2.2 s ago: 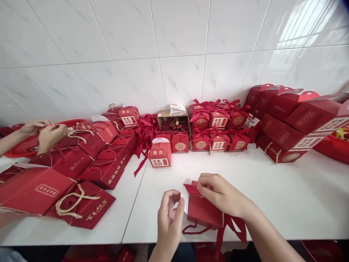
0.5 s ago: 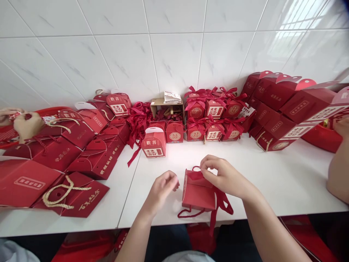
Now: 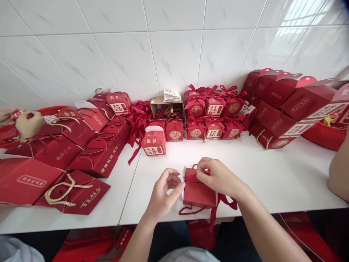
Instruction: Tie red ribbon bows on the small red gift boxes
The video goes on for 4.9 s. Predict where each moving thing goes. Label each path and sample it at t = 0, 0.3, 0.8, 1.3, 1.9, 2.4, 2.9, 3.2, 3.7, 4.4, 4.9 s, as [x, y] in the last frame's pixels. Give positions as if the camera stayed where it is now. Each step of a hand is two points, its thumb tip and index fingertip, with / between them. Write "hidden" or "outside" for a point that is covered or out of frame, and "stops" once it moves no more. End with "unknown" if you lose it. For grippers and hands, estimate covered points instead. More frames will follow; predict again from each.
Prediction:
red satin ribbon: [219, 196] [218, 196] [216, 185] [216, 188] [216, 183] [216, 181] [214, 183] [212, 177] [203, 180] [200, 177] [200, 176]
left hand: [183, 182]/[180, 177] [184, 183]/[180, 177] [176, 174]/[174, 183] [177, 166]/[178, 172] [185, 171]/[178, 178] [183, 170]/[177, 178] [187, 176]/[174, 184] [187, 179]/[175, 189] [173, 172]/[169, 175] [178, 183]/[180, 171] [159, 170]/[159, 170]
right hand: [199, 172]/[203, 180] [197, 171]/[201, 180] [204, 164]/[200, 166] [216, 191]/[215, 188] [224, 176]/[219, 178] [218, 178]/[221, 177] [219, 181]/[222, 182] [222, 165]/[226, 169] [216, 171]/[217, 174] [232, 176]/[223, 174] [243, 178]/[241, 177]

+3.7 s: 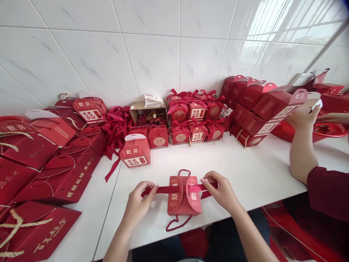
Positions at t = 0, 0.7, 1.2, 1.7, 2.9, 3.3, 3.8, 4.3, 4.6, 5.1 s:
red satin ribbon: [191, 188] [187, 186] [187, 186] [195, 190] [202, 202] [203, 203] [196, 174] [192, 173] [198, 172] [189, 186]
left hand: [158, 186]/[155, 189] [165, 197]/[166, 183] [142, 186]/[142, 186] [144, 171]/[141, 166] [176, 150]/[177, 151] [190, 157]/[190, 167] [191, 168]/[188, 158] [188, 164]/[186, 142] [165, 170]/[155, 152] [145, 191]/[142, 185]
right hand: [203, 178]/[204, 181] [218, 181]/[210, 179] [228, 182]/[226, 181] [236, 165]/[232, 157] [230, 154]/[227, 153] [216, 152]/[213, 154] [211, 171]/[197, 173] [211, 174]/[196, 171] [239, 175]/[231, 168] [242, 185]/[235, 179]

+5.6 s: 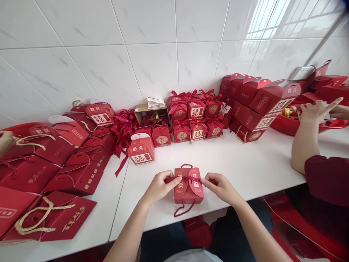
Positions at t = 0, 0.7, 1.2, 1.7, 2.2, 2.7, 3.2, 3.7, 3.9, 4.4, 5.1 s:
left hand: [181, 178]/[174, 183] [174, 176]/[164, 179] [185, 173]/[187, 174] [175, 175]/[175, 168] [176, 174]/[167, 184] [200, 158]/[201, 174] [187, 173]/[185, 173] [184, 176]/[180, 178] [183, 176]/[180, 180] [183, 172]/[181, 172] [185, 177]/[187, 176]
right hand: [201, 179]/[207, 189] [210, 178]/[218, 188] [206, 182]/[204, 187] [192, 175]/[187, 178] [190, 175]/[186, 178] [188, 180]/[190, 187] [190, 173]/[190, 182] [189, 176]/[188, 175] [190, 179]/[187, 177] [191, 174]/[189, 184] [190, 178]/[185, 180]

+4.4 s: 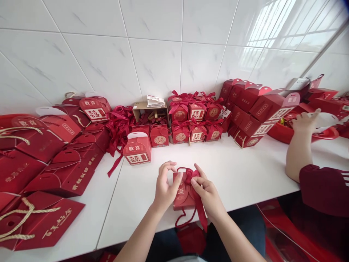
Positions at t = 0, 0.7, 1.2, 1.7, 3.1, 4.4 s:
red satin ribbon: [190, 177] [191, 178] [188, 180] [188, 181] hidden [182, 191]
left hand: [182, 176]/[180, 176] [184, 181]/[185, 180] [181, 182]/[184, 183] [181, 184]/[184, 186] [178, 171]/[182, 174] [184, 180]/[178, 181]
right hand: [191, 178]/[188, 188] [189, 182]/[183, 184] [203, 184]/[203, 183] [196, 179]/[188, 170] unknown

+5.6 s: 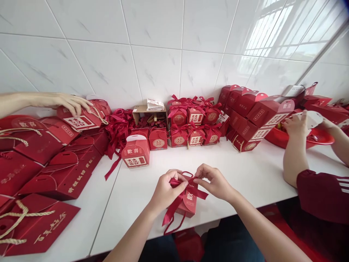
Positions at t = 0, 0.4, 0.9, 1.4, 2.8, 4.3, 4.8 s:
small red gift box with cord handles: [184, 197] [184, 195] [184, 195] [184, 196] [185, 196] [180, 127] [180, 127]
red satin ribbon: [189, 184] [188, 182] [189, 183] [190, 183] [189, 184] [178, 115] [179, 115]
right hand: [195, 180]/[198, 179] [198, 177]/[204, 180] [197, 173]/[207, 177] [199, 174]/[206, 176] [201, 175]/[215, 183] [173, 127]/[191, 118] [178, 144]/[192, 133]

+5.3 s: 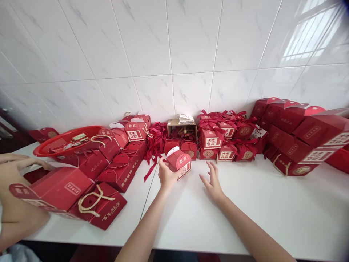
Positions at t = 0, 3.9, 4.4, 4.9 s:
red satin ribbon: [150, 170] [233, 260] outside [316, 261]
right hand: [201, 174]/[206, 162] [302, 231]/[300, 232] unknown

